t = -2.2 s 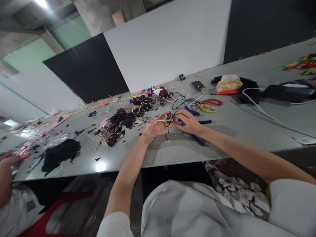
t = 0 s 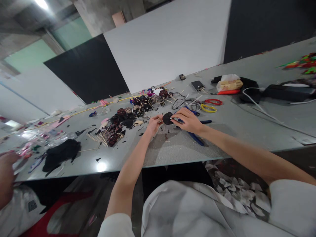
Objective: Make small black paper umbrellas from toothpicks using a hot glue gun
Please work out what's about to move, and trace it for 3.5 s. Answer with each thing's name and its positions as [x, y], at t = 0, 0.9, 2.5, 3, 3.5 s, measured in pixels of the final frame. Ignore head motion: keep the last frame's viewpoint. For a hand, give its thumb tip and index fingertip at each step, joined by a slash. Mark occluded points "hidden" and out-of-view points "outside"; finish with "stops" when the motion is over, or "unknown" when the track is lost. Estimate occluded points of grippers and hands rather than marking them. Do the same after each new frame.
black paper piece: [128, 123] [128, 123] [128, 123] [124, 119] [149, 109]
left hand: [165, 118]/[162, 119] [155, 113]/[157, 114] [156, 118]/[155, 118] unknown
right hand: [173, 121]/[171, 119] [174, 118]/[172, 117] [136, 110]/[137, 109] [124, 116]/[127, 117] [150, 102]/[155, 107]

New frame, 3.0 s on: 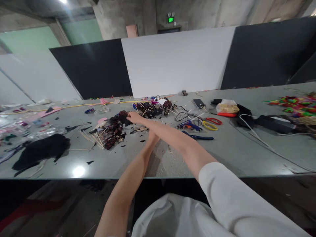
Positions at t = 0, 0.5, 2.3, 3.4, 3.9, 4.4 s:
black paper piece: [127, 121] [158, 116] [163, 126] stops
metal ring: [197, 122] [197, 122] hidden hidden [201, 120] [194, 115]
right hand: [127, 118]/[129, 120] [160, 110]/[162, 116] unknown

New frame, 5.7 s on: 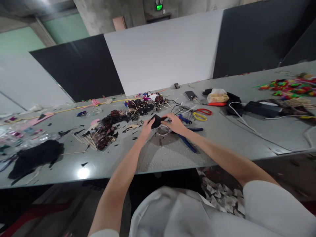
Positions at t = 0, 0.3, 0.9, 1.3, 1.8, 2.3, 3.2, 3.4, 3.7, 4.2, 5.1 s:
black paper piece: [157, 121] [161, 119] [161, 122] [162, 125] [164, 129] [160, 119] [162, 120] [162, 120] [162, 118] [162, 118] [163, 121]
left hand: [155, 118]/[156, 120] [160, 121]/[160, 118] [155, 119]/[160, 120] [156, 121]/[161, 123] [166, 126]/[163, 128] [160, 119]/[159, 122] stops
right hand: [161, 121]/[161, 118] [165, 116]/[167, 119] [169, 119]/[167, 121] [169, 122]/[167, 125] [168, 123]/[165, 124] [160, 122]/[162, 123] [163, 119]/[166, 122] [163, 119]/[167, 122] [163, 119]/[167, 122] [164, 118]/[166, 121] [168, 118]/[165, 119]

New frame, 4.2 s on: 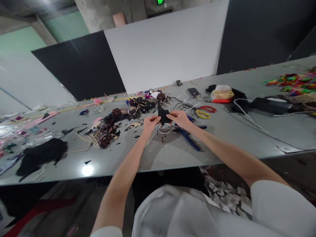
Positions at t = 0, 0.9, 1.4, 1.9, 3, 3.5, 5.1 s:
black paper piece: [164, 117] [166, 119] [165, 120] [169, 120] [168, 121] [168, 117] [157, 113]
left hand: [161, 117]/[160, 118] [161, 118]/[161, 118] [163, 120]/[162, 117] [167, 126]/[165, 124] [164, 125]/[164, 123] [167, 123]/[165, 124] [158, 115]/[158, 118]
right hand: [166, 116]/[168, 120] [170, 116]/[168, 117] [166, 117]/[168, 118] [166, 118]/[166, 113] [167, 123]/[164, 122] [167, 119]/[172, 121] [178, 137]/[178, 121]

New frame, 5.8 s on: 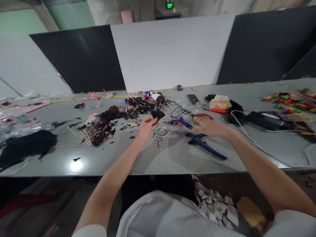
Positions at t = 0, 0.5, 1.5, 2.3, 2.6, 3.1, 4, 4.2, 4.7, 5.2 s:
scissors with red and yellow handles: [199, 118] [203, 115] [210, 107] [175, 130] stops

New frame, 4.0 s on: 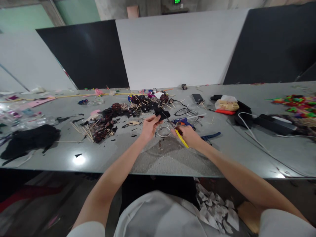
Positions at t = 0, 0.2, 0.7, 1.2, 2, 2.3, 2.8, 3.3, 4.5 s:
black paper piece: [162, 114] [162, 114] [162, 113] [161, 113] [165, 116] [165, 116] [164, 119] [165, 121] [163, 128]
left hand: [161, 116]/[158, 120] [160, 115]/[158, 117] [160, 114]/[157, 117] [159, 115]/[157, 117] [162, 118]/[161, 121] [162, 118]/[161, 121] [162, 118]/[160, 122] [163, 121]/[159, 124] [164, 125]/[158, 127]

